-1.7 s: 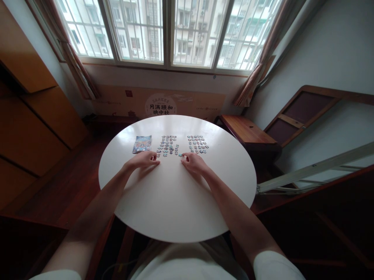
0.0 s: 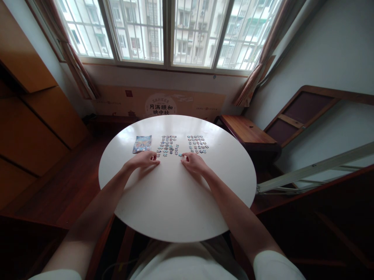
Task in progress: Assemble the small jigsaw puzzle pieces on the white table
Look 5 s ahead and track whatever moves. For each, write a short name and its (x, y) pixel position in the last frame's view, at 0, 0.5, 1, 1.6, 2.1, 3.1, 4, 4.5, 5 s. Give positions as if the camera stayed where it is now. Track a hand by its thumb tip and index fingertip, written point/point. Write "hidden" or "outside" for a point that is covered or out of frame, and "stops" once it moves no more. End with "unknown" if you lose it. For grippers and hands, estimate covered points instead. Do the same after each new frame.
left hand: (160, 163)/(153, 163) (160, 163)/(153, 163) (160, 163)/(153, 163) (160, 163)/(153, 163) (160, 163)/(153, 163) (160, 163)/(153, 163) (160, 163)/(153, 163) (160, 163)/(153, 163) (158, 157)/(157, 154)

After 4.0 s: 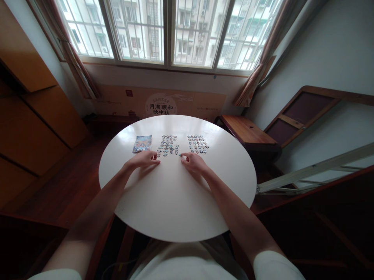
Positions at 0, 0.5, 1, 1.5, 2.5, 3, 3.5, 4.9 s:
left hand: (160, 163)/(153, 163) (160, 163)/(153, 163) (159, 157)/(157, 154) (154, 159)/(159, 157) (156, 160)/(158, 157) (156, 161)/(158, 157) (161, 161)/(164, 155) (160, 158)/(158, 154)

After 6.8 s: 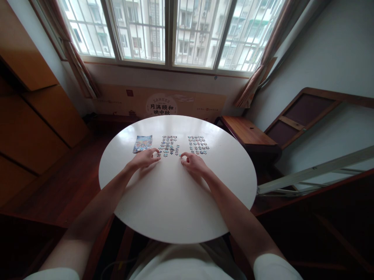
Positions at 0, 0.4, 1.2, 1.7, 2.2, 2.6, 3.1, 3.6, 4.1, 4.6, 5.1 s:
right hand: (183, 161)/(181, 157) (183, 161)/(181, 157) (183, 160)/(181, 156) (184, 147)/(180, 144) (181, 149)/(178, 148) (185, 144)/(179, 143) (182, 144)/(179, 144) (178, 145)/(181, 146) (183, 146)/(181, 144) stops

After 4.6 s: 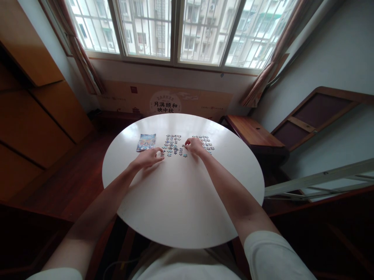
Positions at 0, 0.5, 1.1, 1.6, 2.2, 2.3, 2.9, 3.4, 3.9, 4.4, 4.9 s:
left hand: (164, 158)/(163, 154) (164, 158)/(163, 154) (164, 158)/(162, 153) (164, 158)/(163, 154) (164, 158)/(163, 154) (164, 158)/(163, 154) (164, 158)/(163, 154) (164, 158)/(163, 154) (164, 158)/(163, 154) (165, 158)/(163, 152) (163, 151)/(156, 157)

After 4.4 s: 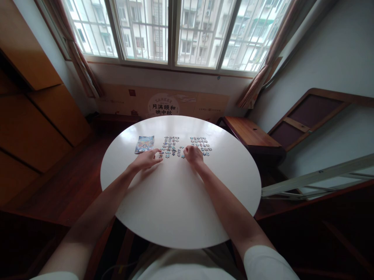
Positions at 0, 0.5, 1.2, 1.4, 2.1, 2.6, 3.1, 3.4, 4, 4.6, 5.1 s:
left hand: (163, 160)/(161, 154) (161, 153)/(154, 159) (155, 150)/(152, 159) (153, 148)/(152, 159) (154, 147)/(152, 155) (153, 152)/(157, 150) (152, 149)/(156, 149) (157, 152)/(158, 154) (158, 158)/(155, 163) (160, 160)/(154, 165) (161, 160)/(154, 165)

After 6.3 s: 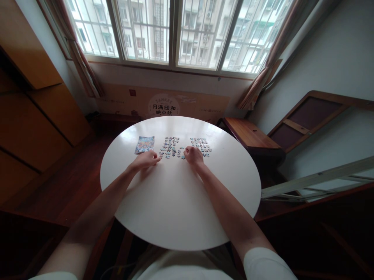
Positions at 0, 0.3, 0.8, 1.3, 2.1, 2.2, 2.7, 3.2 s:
right hand: (187, 151)/(186, 153) (187, 151)/(185, 153) (187, 151)/(185, 152) (187, 151)/(185, 153) (187, 151)/(185, 153) (187, 151)/(185, 153) (184, 141)/(181, 141) (172, 139)/(170, 139)

